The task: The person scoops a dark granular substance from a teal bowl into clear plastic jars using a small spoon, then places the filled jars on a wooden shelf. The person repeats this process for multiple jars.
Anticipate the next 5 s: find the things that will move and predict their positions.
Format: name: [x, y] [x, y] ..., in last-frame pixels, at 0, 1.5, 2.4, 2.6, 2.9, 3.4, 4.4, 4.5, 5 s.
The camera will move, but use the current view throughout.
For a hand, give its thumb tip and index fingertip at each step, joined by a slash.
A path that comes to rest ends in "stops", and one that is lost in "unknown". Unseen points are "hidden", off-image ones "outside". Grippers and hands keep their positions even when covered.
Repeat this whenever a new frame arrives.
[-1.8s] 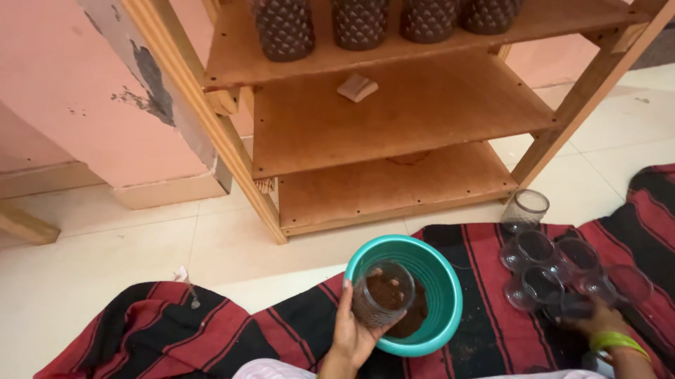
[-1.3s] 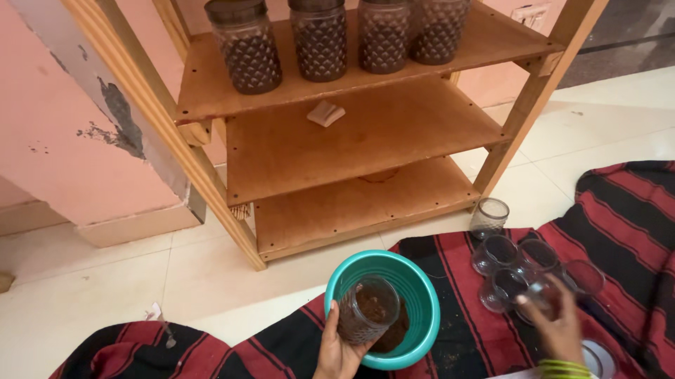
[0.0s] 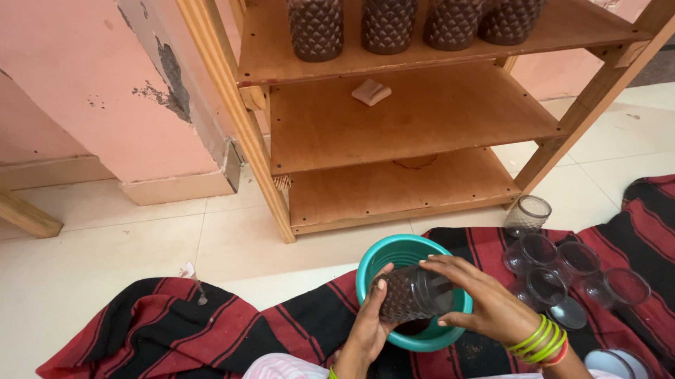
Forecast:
dark round jar lid: [436, 291] [439, 306] [427, 280] [433, 291] [435, 295] [421, 263] [425, 259] [426, 259] [431, 256]
left hand: [378, 280]/[391, 267] [384, 286]/[402, 277] [373, 281]/[399, 279] [374, 285]/[384, 272] [378, 295]/[380, 275] [379, 286]/[406, 280] [386, 291]/[426, 292] [387, 293]/[422, 292] [409, 308]/[389, 280]
right hand: [442, 326]/[422, 260] [427, 333]/[421, 273] [435, 315]/[423, 246] [430, 321]/[426, 242] [430, 324]/[427, 262] [412, 335]/[446, 260] [418, 335]/[457, 264] [417, 333]/[453, 268] [416, 328]/[453, 276]

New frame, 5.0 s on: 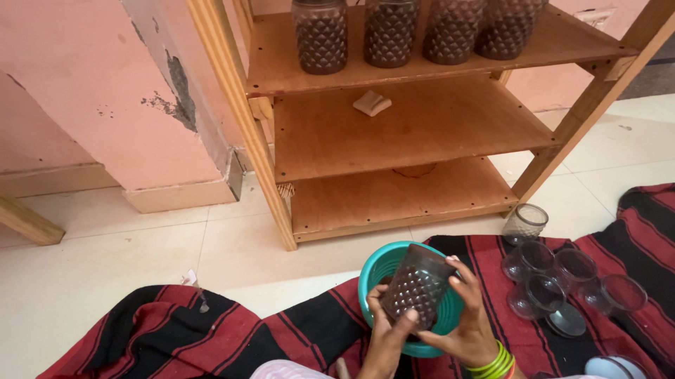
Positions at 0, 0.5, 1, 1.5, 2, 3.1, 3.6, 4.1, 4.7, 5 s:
dark round jar lid: [430, 259] [433, 257] [435, 257] [439, 260] [460, 284] [451, 293] [448, 289] [445, 286] [443, 290] [444, 295]
left hand: [410, 309]/[390, 284] [415, 313]/[395, 274] [413, 311]/[397, 275] [413, 317]/[396, 275] [395, 309]/[393, 272] [406, 317]/[387, 270] [407, 321]/[391, 271] [407, 318]/[387, 267] [407, 324]/[385, 269] [392, 306]/[385, 268]
right hand: [417, 329]/[452, 276] [415, 327]/[455, 274] [415, 330]/[458, 274] [417, 329]/[455, 279] [452, 322]/[461, 264] [445, 281]/[435, 270] [451, 273]/[436, 261] [445, 277]/[436, 260] [441, 274]/[431, 264] [435, 312]/[440, 267]

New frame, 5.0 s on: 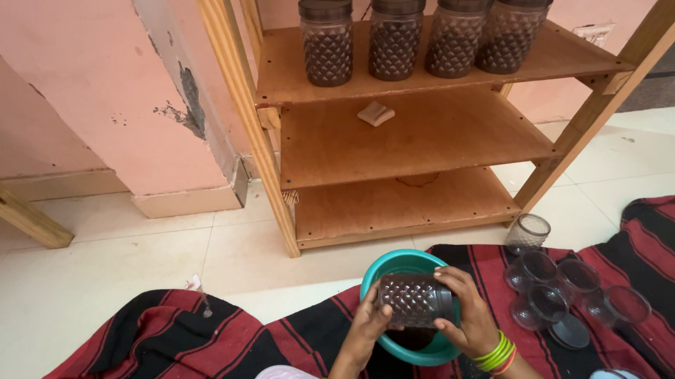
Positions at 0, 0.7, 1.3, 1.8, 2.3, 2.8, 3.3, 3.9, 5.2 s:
dark round jar lid: [445, 301] [444, 303] [447, 300] [448, 301] [451, 293] [454, 293] [451, 295] [456, 291] [450, 294]
left hand: [394, 310]/[387, 274] [396, 309]/[391, 277] [395, 306]/[389, 275] [393, 304]/[393, 276] [396, 309]/[391, 275] [405, 321]/[388, 273] [407, 327]/[390, 276] [405, 323]/[393, 277] [402, 321]/[386, 271]
right hand: [436, 317]/[441, 273] [437, 316]/[440, 276] [441, 314]/[444, 273] [441, 314]/[445, 272] [445, 300]/[447, 267] [448, 285]/[442, 267] [451, 281]/[439, 270] [455, 285]/[447, 265] [447, 282]/[441, 264]

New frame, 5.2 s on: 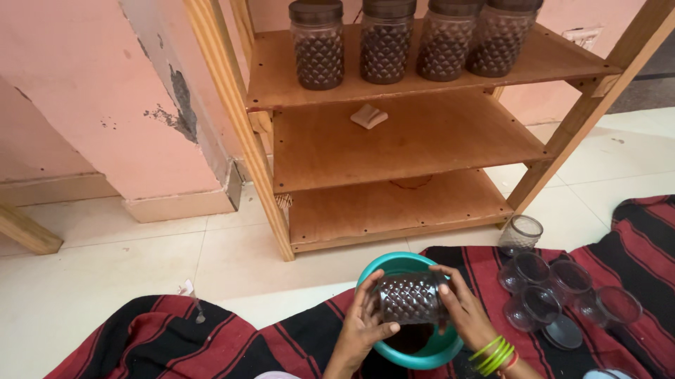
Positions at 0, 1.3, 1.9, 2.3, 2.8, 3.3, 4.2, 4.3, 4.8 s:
dark round jar lid: [442, 296] [438, 296] [435, 306] [442, 298] [439, 301] [442, 299] [436, 302] stops
left hand: [394, 324]/[378, 275] [380, 306]/[375, 274] [381, 308]/[378, 278] [389, 320]/[377, 275] [398, 327]/[379, 277] [392, 323]/[379, 278] [378, 304]/[381, 279] stops
right hand: [439, 284]/[433, 267] [429, 311]/[438, 269] [426, 323]/[433, 276] [436, 294]/[430, 275] [435, 290]/[427, 277] [440, 292]/[432, 273] [429, 315]/[434, 272] [426, 320]/[430, 276] [428, 320]/[432, 276]

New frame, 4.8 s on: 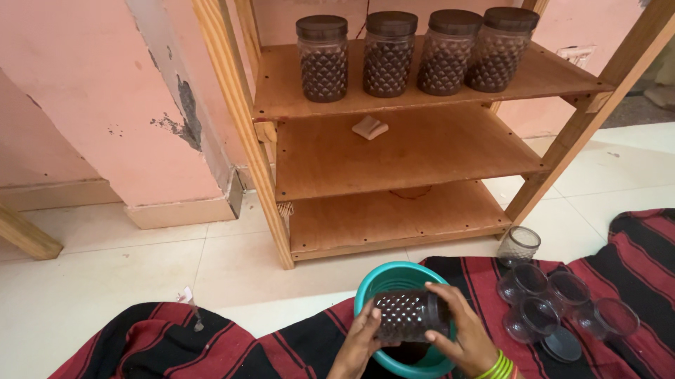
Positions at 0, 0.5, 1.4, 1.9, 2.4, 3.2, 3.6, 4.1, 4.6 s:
dark round jar lid: [437, 315] [442, 308] [444, 306] [446, 309] [445, 311] [451, 312] [450, 310] [448, 305] [431, 285]
left hand: [381, 312]/[386, 293] [380, 316]/[382, 290] [396, 336]/[379, 287] [397, 337]/[383, 289] [393, 329]/[385, 290] [391, 328]/[387, 291] [399, 343]/[383, 289] [402, 342]/[379, 284] [407, 342]/[393, 298]
right hand: [429, 330]/[433, 286] [433, 318]/[437, 280] [436, 306]/[433, 280] [436, 314]/[438, 279] [435, 327]/[438, 284] [438, 324]/[444, 281] [438, 319]/[441, 280] [437, 311]/[443, 271] [411, 330]/[425, 284]

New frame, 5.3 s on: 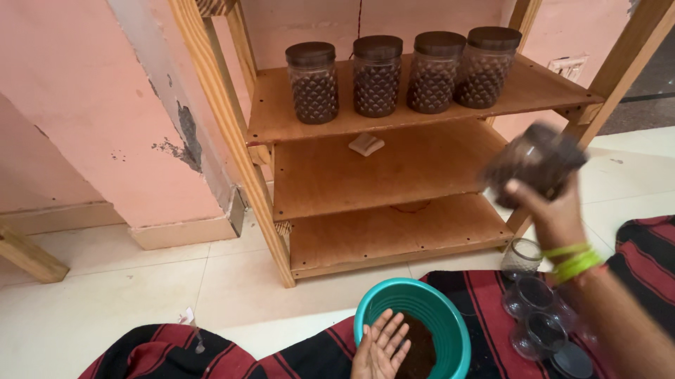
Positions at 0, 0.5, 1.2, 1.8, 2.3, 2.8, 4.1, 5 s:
quilted plastic jar of dark granules: [530, 168] [554, 76] [536, 66] [533, 73] stops
dark round jar lid: [556, 143] [568, 43] [546, 37] [546, 42] [546, 42] [546, 42] [546, 42] hidden
empty clear plastic jar: [539, 336] [539, 336] [539, 336] [539, 336] [539, 336] [539, 336] [536, 332] [398, 343]
right hand: [511, 190]/[548, 152] [526, 96]/[587, 56] [509, 88]/[563, 56] [509, 145]/[547, 114] [487, 327]/[490, 303] [498, 358]/[513, 335] [509, 356]/[518, 339] outside

